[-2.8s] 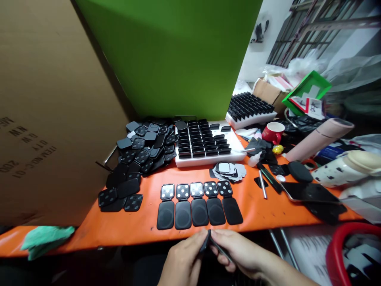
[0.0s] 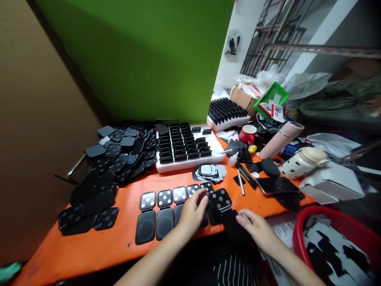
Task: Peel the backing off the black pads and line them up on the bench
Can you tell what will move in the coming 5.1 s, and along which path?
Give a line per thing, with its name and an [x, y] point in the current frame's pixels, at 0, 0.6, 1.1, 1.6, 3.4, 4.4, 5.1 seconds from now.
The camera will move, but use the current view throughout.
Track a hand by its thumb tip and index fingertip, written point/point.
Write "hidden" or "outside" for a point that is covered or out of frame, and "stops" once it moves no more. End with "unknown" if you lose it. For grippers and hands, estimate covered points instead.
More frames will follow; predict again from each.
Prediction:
black hinged pad with dots: [228, 214] [240, 206] [227, 198] [228, 196] [225, 199] stops
black hinged pad with dots: [85, 210] [85, 210] [85, 210] [85, 210] [173, 222] [185, 217] [184, 216]
thin metal craft knife: [245, 218] [255, 212] [238, 200] [251, 192] [196, 194] [190, 213] [191, 219]
left hand: [207, 198]/[210, 190] [222, 180]/[224, 175] [215, 187]/[217, 178] [232, 228]/[231, 204] [176, 217]/[180, 219] [185, 232]/[186, 206] [188, 228]/[182, 202]
right hand: [237, 215]/[238, 222] [247, 208]/[245, 213] [233, 198]/[234, 201] [245, 189]/[245, 191] [192, 197]/[190, 194] [190, 214]/[191, 219] [188, 218]/[189, 225]

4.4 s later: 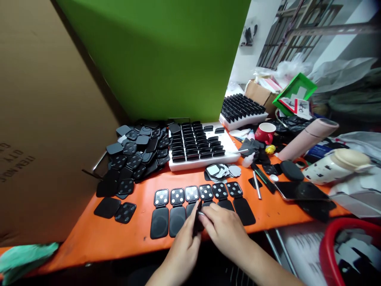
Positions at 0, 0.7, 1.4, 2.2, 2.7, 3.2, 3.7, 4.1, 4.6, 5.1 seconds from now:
black hinged pad with dots: [197, 218] [197, 216] [199, 217] [200, 218] [200, 233] [192, 224] [201, 244] [186, 220] [200, 241] [139, 217]
thin metal craft knife: [202, 214] [203, 220] [204, 227] [206, 229] [206, 219] [202, 220] [205, 228] [207, 235] [215, 243] [204, 228]
left hand: [198, 233]/[198, 206] [200, 229]/[194, 202] [200, 234]/[197, 206] [205, 235]/[200, 204] [197, 248]/[200, 213] [197, 226]/[200, 214] [191, 257]/[206, 230] [190, 219]/[193, 222] [195, 247]/[204, 231] [143, 198]/[138, 185]
right hand: [203, 215]/[203, 220] [200, 219]/[202, 226] [198, 230]/[206, 236] [198, 231]/[206, 236] [207, 220]/[207, 230] [204, 213]/[199, 227] [205, 228]/[209, 240] [205, 219]/[198, 231] [204, 225]/[203, 239] [202, 212]/[200, 228]

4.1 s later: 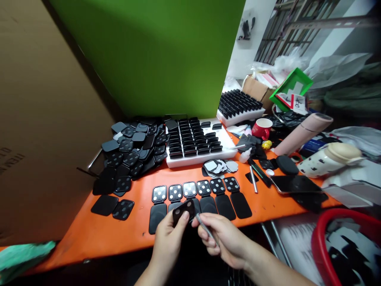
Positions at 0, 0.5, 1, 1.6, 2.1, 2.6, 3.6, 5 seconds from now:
black hinged pad with dots: [185, 214] [199, 234] [139, 211] stops
black hinged pad with dots: [113, 207] [113, 207] [113, 207] [111, 211] [109, 217] [186, 212] [192, 211] [195, 218]
thin metal craft knife: [205, 228] [213, 236] [203, 222] [207, 218] [201, 221] [195, 205] [198, 215] [202, 215]
left hand: [189, 214]/[192, 216] [193, 240]/[203, 224] [142, 194]/[137, 181] [104, 222]/[120, 200] [120, 213]/[123, 207] [190, 221]/[192, 202] [196, 224]/[189, 198] [195, 234]/[195, 204]
right hand: [203, 212]/[196, 224] [203, 219]/[202, 232] [201, 207]/[199, 222] [204, 204]/[202, 218] [200, 211]/[195, 226] [195, 207]/[192, 207] [197, 218]/[196, 220] [195, 222]/[201, 226]

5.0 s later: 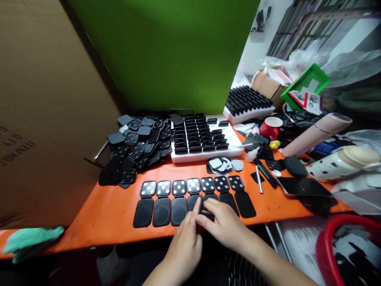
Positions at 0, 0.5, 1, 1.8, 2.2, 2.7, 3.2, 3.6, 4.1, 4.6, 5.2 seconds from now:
black hinged pad with dots: [199, 214] [197, 228] [199, 225] [196, 229] [190, 223] [196, 232] [215, 239] [210, 215] [230, 212] [251, 210] [263, 195]
thin metal craft knife: [206, 212] [204, 209] [208, 215] [209, 225] [209, 231] [212, 239] [236, 241] [251, 241] hidden hidden hidden
left hand: [198, 230]/[199, 201] [201, 239]/[197, 204] [193, 242]/[200, 210] [194, 239]/[203, 215] [191, 226]/[199, 214] [197, 236]/[204, 224] [210, 243]/[222, 233] [213, 215]/[211, 209] [230, 204]/[231, 202] [246, 194]/[246, 192] [263, 197]/[263, 181]
right hand: [199, 219]/[205, 223] [203, 209]/[200, 214] [203, 217]/[205, 223] [204, 216]/[207, 232] [204, 210]/[202, 226] [201, 225]/[201, 232] [220, 220]/[217, 230] [247, 230]/[244, 234] [270, 206]/[264, 200] [271, 184]/[267, 178] [271, 187]/[267, 182]

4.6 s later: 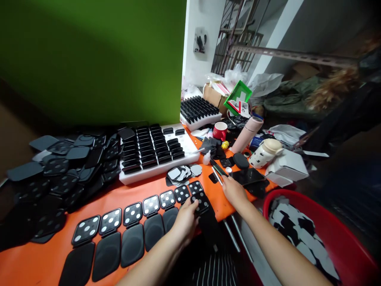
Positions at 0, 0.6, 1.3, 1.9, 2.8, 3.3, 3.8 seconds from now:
black hinged pad with dots: [206, 216] [217, 196] stops
silver metal pen-like tool: [217, 176] [218, 175] [217, 177] [222, 178] [232, 181] hidden hidden
left hand: [201, 201]/[202, 198] [217, 198]/[216, 183] [225, 214]/[217, 192] stops
right hand: [224, 183]/[221, 178] [224, 185]/[221, 181] [223, 184]/[223, 183] [211, 175]/[213, 172] [235, 193]/[231, 198] [240, 211]/[237, 210] unknown

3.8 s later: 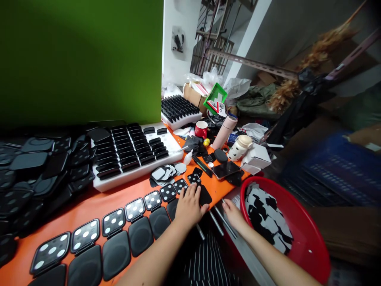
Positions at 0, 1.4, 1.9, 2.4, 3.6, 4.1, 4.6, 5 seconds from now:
small black scrap piece: [197, 172] hidden hidden hidden hidden [205, 160] hidden hidden
left hand: [209, 205]/[202, 187] [208, 206]/[201, 188] [209, 206]/[201, 189] [209, 207]/[201, 188] [213, 213]/[210, 191] [212, 212]/[208, 192] [209, 207]/[205, 195] [202, 212]/[198, 194]

